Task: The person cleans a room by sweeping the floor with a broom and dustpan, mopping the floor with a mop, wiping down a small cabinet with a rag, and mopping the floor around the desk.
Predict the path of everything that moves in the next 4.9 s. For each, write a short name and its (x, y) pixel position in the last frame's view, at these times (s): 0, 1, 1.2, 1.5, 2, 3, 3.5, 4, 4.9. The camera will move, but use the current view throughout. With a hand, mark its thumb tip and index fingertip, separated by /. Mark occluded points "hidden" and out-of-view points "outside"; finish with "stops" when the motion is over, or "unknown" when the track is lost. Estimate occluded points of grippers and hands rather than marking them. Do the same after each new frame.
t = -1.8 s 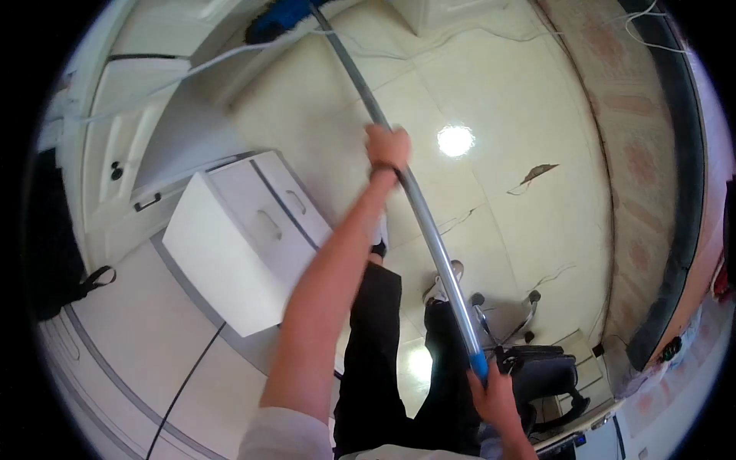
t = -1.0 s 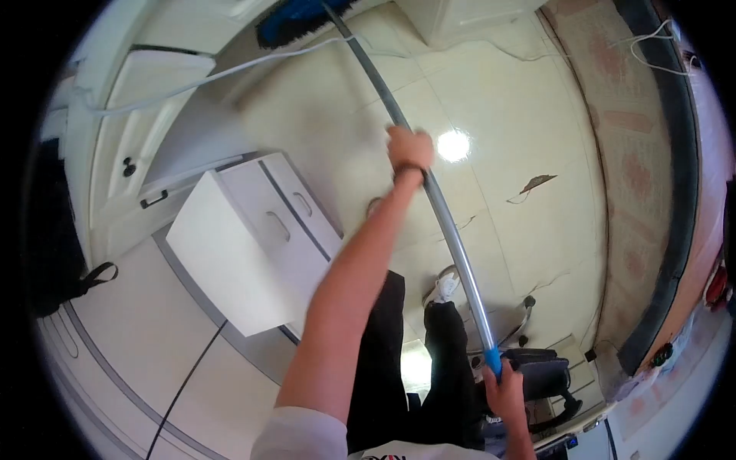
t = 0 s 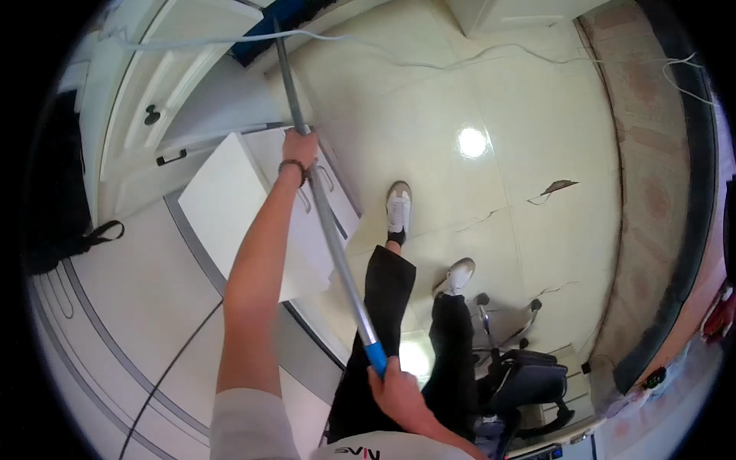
blue flat mop with metal pole: (319, 195) (372, 182) (342, 188) (362, 174) (442, 142) (374, 172) (375, 223) (419, 183) (371, 176)
left hand: (315, 137)/(307, 140) (365, 138)/(362, 152) (335, 136)/(333, 145) (361, 127)/(358, 136) (425, 99)/(419, 108) (368, 118)/(362, 127) (366, 165)/(364, 179) (398, 108)/(408, 123) (386, 180)/(385, 183)
right hand: (374, 374)/(392, 376) (474, 450)/(483, 436) (419, 419)/(427, 409) (431, 420)/(433, 409) (515, 407)/(521, 398) (449, 422)/(460, 405) (449, 446)/(456, 433) (467, 412)/(478, 408) (467, 428)/(477, 417)

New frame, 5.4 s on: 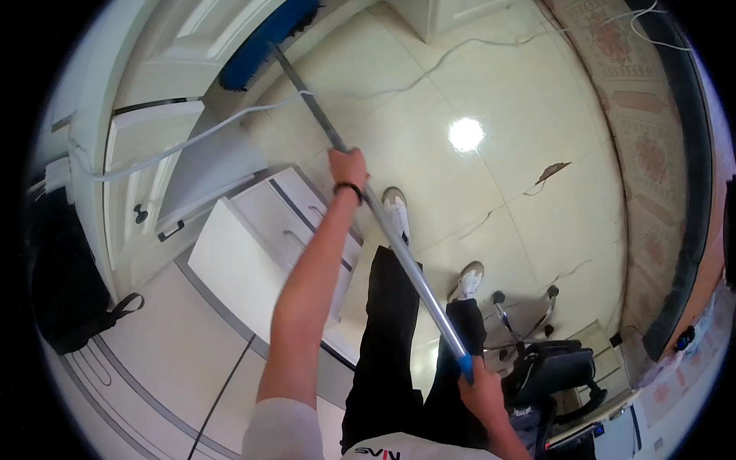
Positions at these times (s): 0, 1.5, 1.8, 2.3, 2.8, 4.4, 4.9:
blue flat mop with metal pole: (369, 198) (359, 271) (401, 246) (410, 247) (468, 261) (504, 359) (501, 287)
left hand: (356, 152)/(352, 155) (343, 210)/(343, 213) (419, 256)/(409, 256) (433, 263)/(422, 261) (455, 205)/(442, 204) (507, 360)/(494, 354) (495, 231)/(480, 226)
right hand: (464, 379)/(473, 368) (432, 420)/(443, 411) (494, 433)/(503, 425) (496, 440)/(506, 427) (513, 400)/(520, 398) outside (500, 429)/(509, 431)

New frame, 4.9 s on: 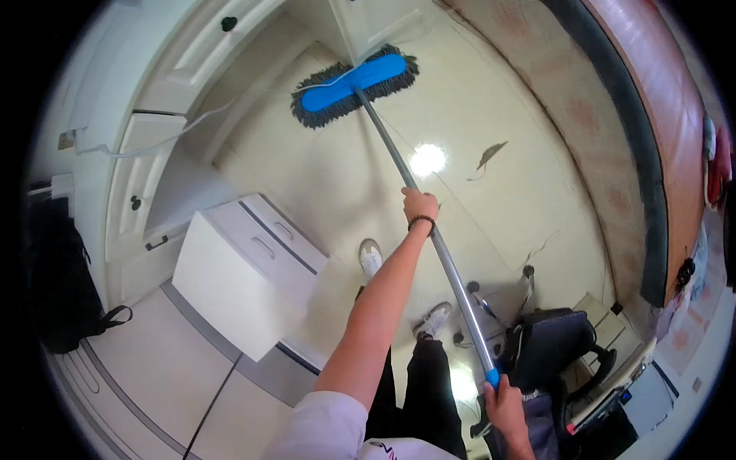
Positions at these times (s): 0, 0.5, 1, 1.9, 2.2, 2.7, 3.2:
blue flat mop with metal pole: (435, 233) (480, 251) (430, 173) (425, 225) (438, 197) (416, 279) (431, 353)
left hand: (423, 193)/(410, 193) (483, 264)/(468, 257) (447, 135)/(440, 127) (427, 191)/(415, 184) (447, 145)/(437, 139) (410, 238)/(400, 235) (444, 350)/(432, 347)
right hand: (485, 388)/(497, 390) (489, 446)/(492, 437) (375, 320)/(389, 323) (404, 393)/(415, 388) (402, 330)/(413, 330) (418, 433)/(431, 430) outside

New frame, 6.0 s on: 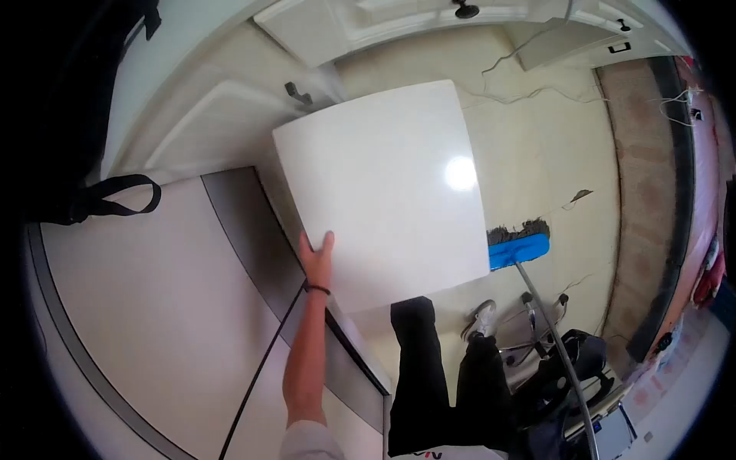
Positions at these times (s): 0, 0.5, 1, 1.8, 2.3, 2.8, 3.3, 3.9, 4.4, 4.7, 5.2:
blue flat mop with metal pole: hidden hidden (554, 349) outside outside outside outside outside outside outside (575, 422)
small white two-drawer cabinet: hidden hidden (385, 200) (437, 229) (432, 238) stops

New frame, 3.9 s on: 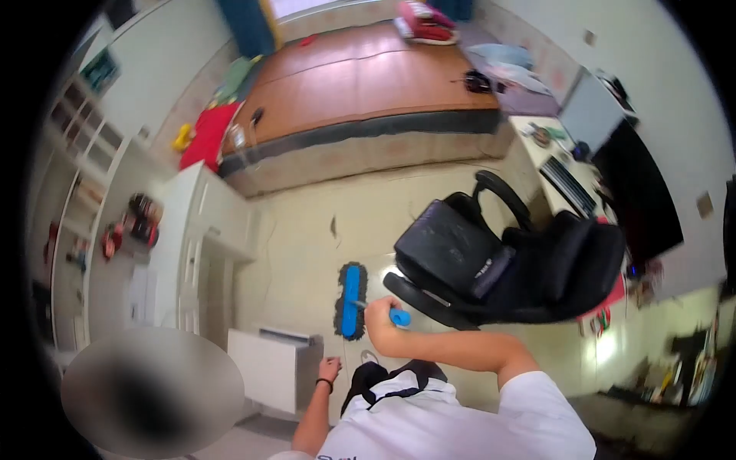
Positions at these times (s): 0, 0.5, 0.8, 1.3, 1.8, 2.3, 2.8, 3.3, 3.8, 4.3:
blue flat mop with metal pole: (363, 305) (319, 323) (314, 319) (349, 305) (359, 311) (349, 313) (357, 321) (369, 325) (357, 308) (350, 251)
small white two-drawer cabinet: (276, 368) (276, 368) (276, 368) (276, 368) (276, 368) (260, 369) (253, 360) (256, 358) (268, 361) (261, 362)
left hand: (340, 358)/(337, 359) (335, 374)/(328, 371) (321, 380)/(318, 378) (333, 433)/(338, 433) (301, 414)/(306, 414) (280, 405)/(291, 408) (272, 402)/(282, 402) (271, 404)/(280, 404) (277, 410)/(287, 411) (300, 413)/(305, 419)
right hand: (390, 318)/(390, 312) (337, 324)/(333, 320) (317, 309)/(317, 307) (389, 284)/(381, 275) (372, 319)/(378, 319) (361, 327)/(366, 327) (369, 345)/(374, 344) (385, 351)/(390, 351) (374, 322)/(378, 317) (378, 254)/(384, 250)

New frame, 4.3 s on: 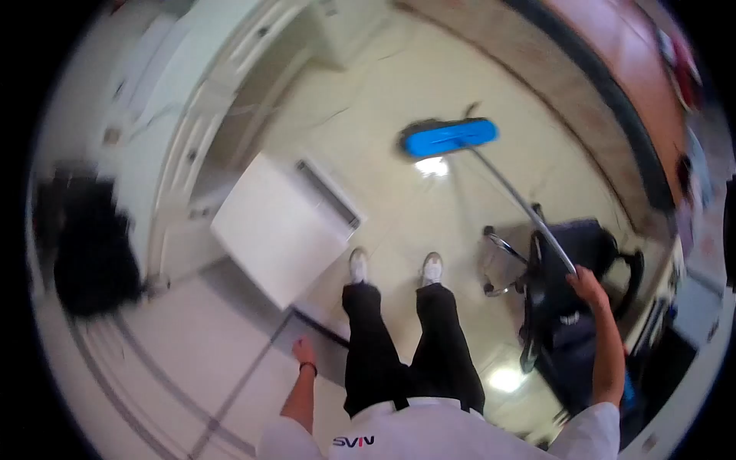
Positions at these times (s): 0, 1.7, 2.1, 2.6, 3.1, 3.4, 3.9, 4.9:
blue flat mop with metal pole: (527, 208) (560, 255) (560, 255) (560, 255) (560, 255) hidden hidden hidden
left hand: (304, 336)/(304, 340) (372, 278)/(379, 265) (454, 340)/(453, 327) (486, 432)/(483, 424) outside outside outside (587, 451)/(586, 451)
right hand: (568, 276)/(574, 276) (307, 183)/(311, 178) (294, 150)/(294, 137) (428, 446)/(427, 438) outside outside outside outside

